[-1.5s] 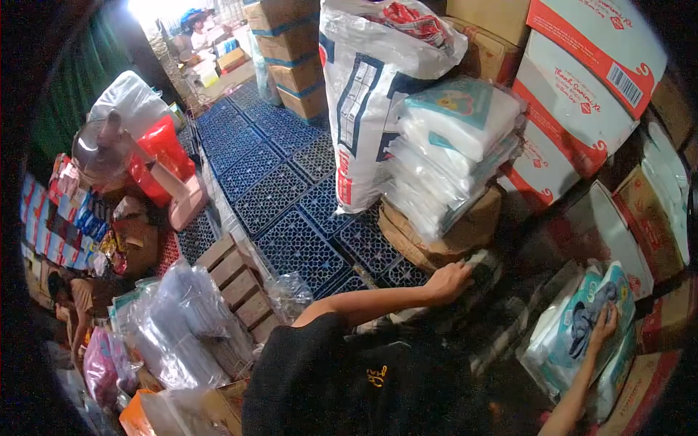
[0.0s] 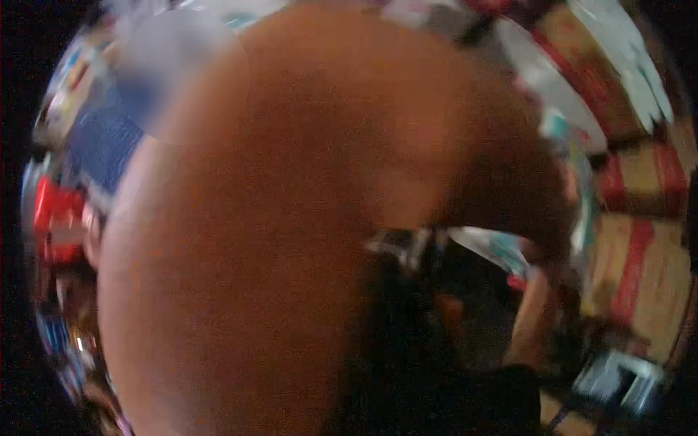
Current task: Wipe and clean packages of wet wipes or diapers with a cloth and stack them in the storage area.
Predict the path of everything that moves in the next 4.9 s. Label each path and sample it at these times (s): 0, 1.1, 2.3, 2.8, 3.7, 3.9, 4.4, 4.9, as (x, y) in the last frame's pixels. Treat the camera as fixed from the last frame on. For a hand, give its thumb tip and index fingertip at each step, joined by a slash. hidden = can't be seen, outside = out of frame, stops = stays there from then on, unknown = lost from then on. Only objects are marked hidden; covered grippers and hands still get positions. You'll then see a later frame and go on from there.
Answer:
grey-blue cleaning cloth: hidden (544, 215) (505, 244) (492, 223) (444, 183) (384, 183) (399, 174) (423, 209)
teal and white Caysi wipes pack: hidden (544, 186) (498, 193) (431, 197) (386, 182) (390, 195) (378, 220) (376, 207)
left hand: (465, 217)/(460, 208) (658, 312)/(652, 292) (463, 171)/(451, 156) (374, 156)/(375, 148) (337, 153)/(317, 139) (337, 149)/(322, 148) (311, 167)/(314, 166) (312, 155)/(313, 149)
right hand: (554, 168)/(558, 162) (558, 217)/(571, 217) (509, 252)/(535, 236) (514, 226)/(525, 193) (446, 174)/(455, 155) (382, 204)/(393, 172) (397, 180)/(414, 151) (404, 246)/(434, 217)

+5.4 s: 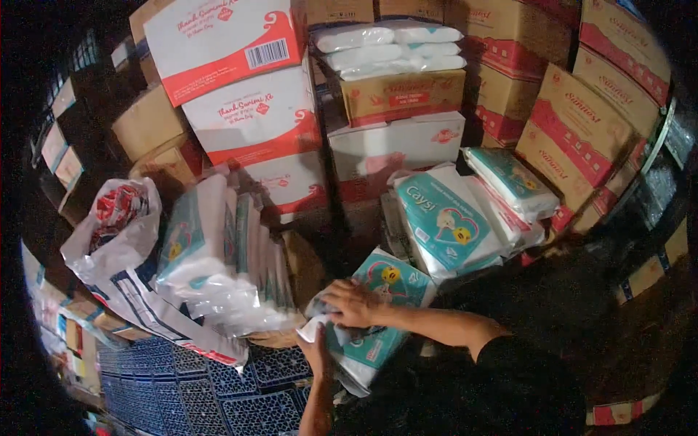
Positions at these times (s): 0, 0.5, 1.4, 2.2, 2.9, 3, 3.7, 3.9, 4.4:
grey-blue cleaning cloth: (338, 314) (387, 271) (382, 270) (330, 338) (401, 285) (402, 301) (423, 256) (361, 270) (383, 277)
teal and white Caysi wipes pack: (369, 314) (360, 319) (369, 323) (374, 310) (358, 320) (353, 320) (347, 289) (342, 294) (350, 319)
left hand: (318, 330)/(299, 325) (310, 320)/(301, 313) (304, 320)/(307, 316) (303, 327)/(313, 316) (317, 322)/(304, 315) (310, 321)/(298, 313) (315, 342)/(288, 320) (325, 343)/(302, 321) (354, 362)/(363, 348)
right hand: (330, 318)/(328, 301) (386, 288)/(392, 262) (374, 268)/(376, 250) (347, 364)/(332, 341) (404, 302)/(408, 272) (410, 326)/(412, 292) (435, 245)/(439, 224) (372, 276)/(374, 262) (383, 271)/(384, 254)

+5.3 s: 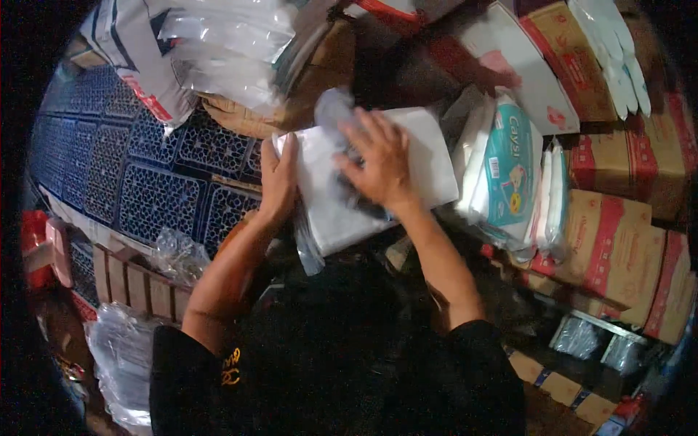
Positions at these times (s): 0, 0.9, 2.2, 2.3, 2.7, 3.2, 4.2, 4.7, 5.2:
grey-blue cleaning cloth: (349, 147) (311, 164) (349, 163) (344, 172) (395, 155) (393, 126) (376, 177) (392, 154) (288, 167)
teal and white Caysi wipes pack: (369, 180) (363, 179) (373, 184) (380, 177) (358, 158) (333, 169) (345, 171) (336, 178) (352, 179)
left hand: (289, 136)/(289, 137) (299, 147)/(290, 139) (314, 146)/(275, 115) (330, 150)/(297, 106) (389, 231)/(412, 192) (394, 124)/(410, 109) (357, 236)/(386, 216) (413, 150)/(414, 120) (303, 157)/(306, 126)
right hand: (339, 156)/(345, 124) (314, 178)/(312, 146) (357, 162)/(368, 133) (369, 178)/(370, 148) (436, 156)/(440, 160) (416, 149)/(426, 155) (415, 141)/(411, 153) (418, 151)/(423, 166) (411, 181)/(425, 177)

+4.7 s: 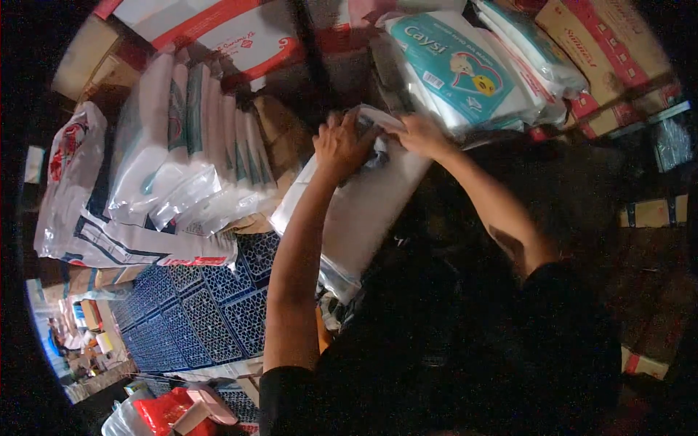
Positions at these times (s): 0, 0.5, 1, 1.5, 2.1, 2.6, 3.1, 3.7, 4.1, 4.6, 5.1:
grey-blue cleaning cloth: (365, 150) (303, 229) (340, 214) (381, 140) (316, 168) (363, 162) (334, 165) (361, 205) (291, 197) (323, 260) (269, 236)
teal and white Caysi wipes pack: (351, 202) (360, 193) (370, 159) (324, 174) (365, 152) (376, 200) (366, 215) (351, 233) (367, 214) (367, 213) (372, 190)
left hand: (373, 134)/(354, 113) (306, 214)/(289, 195) (326, 197)/(310, 183) (396, 176)/(382, 100) (306, 153)/(284, 131) (367, 142)/(364, 129) (316, 151)/(346, 124) (372, 220)/(364, 172) (297, 199)/(277, 179) (334, 271)/(310, 254) (266, 237)/(257, 228)
right hand: (381, 128)/(403, 132) (396, 154)/(411, 138) (389, 117)/(384, 109) (397, 201)/(381, 152) (408, 130)/(395, 116) (427, 158)/(422, 134) (423, 122)/(404, 106) (396, 133)/(388, 130) (401, 129)/(403, 133) (335, 193)/(341, 165) (345, 162)/(357, 156)

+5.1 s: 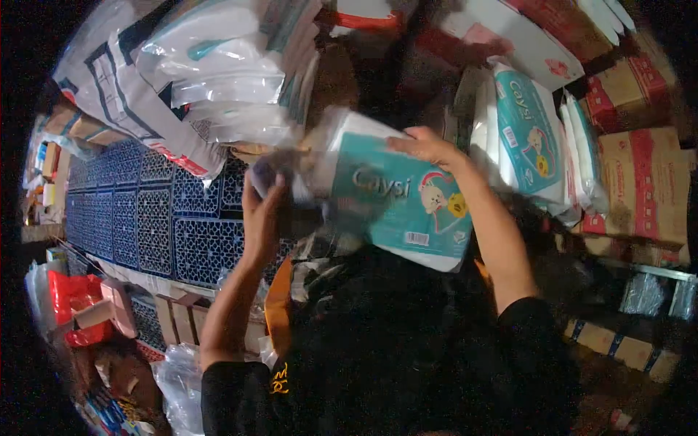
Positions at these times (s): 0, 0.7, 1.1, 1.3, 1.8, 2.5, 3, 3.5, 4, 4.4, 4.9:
grey-blue cleaning cloth: (284, 180) (392, 196) (355, 209) (336, 140) (435, 166) (352, 142) (403, 202) (375, 198) (438, 243) (440, 201) (445, 136)
teal and white Caysi wipes pack: (393, 191) (423, 150) (384, 191) (381, 197) (373, 195) (374, 195) (368, 189) (384, 192) (377, 200) (374, 184) (359, 181)
left hand: (282, 179)/(274, 165) (408, 195)/(385, 179) (362, 210)/(349, 169) (365, 195)/(350, 149) (448, 202)/(451, 163) (379, 169)/(368, 133) (382, 259)/(405, 229) (326, 156)/(308, 128) (319, 169)/(318, 167) (319, 174)/(309, 157) (336, 199)/(310, 130)
right hand: (387, 152)/(395, 153) (460, 126)/(457, 126) (389, 150)/(392, 140) (405, 139)/(410, 118) (474, 163)/(462, 155) (445, 166)/(445, 159) (448, 169)/(449, 158) (369, 238)/(369, 202) (435, 265)/(453, 231) (442, 200)/(461, 175) (452, 164)/(460, 128)

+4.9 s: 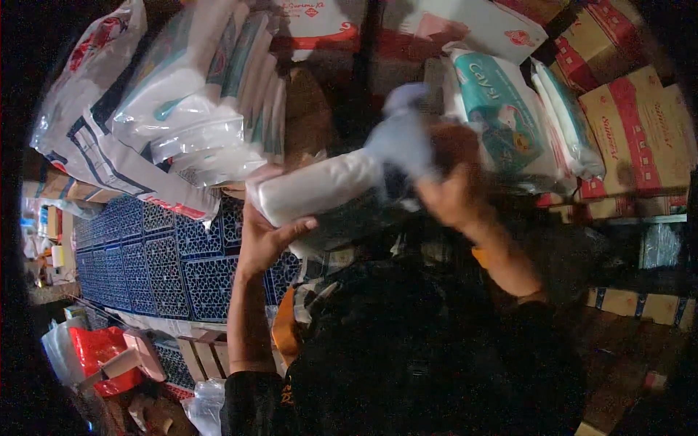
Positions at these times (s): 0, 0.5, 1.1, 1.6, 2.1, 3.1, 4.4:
grey-blue cleaning cloth: (406, 140) (427, 150) (357, 195) (382, 135) (424, 201) (338, 174) (409, 194)
teal and white Caysi wipes pack: (333, 202) (350, 196) (377, 196) (368, 207) (368, 206) (378, 206) (311, 97)
left hand: (313, 224)/(277, 164) (322, 236)/(304, 195) (303, 200)/(278, 181) (309, 190)/(303, 186) (306, 195)/(295, 188) (327, 203)/(320, 194) (312, 132)/(306, 116)
right hand: (421, 165)/(418, 128) (457, 163)/(434, 108) (361, 250)/(340, 212) (378, 137)/(395, 111) (420, 236)/(418, 194) (337, 175)/(339, 149) (417, 221)/(412, 192)

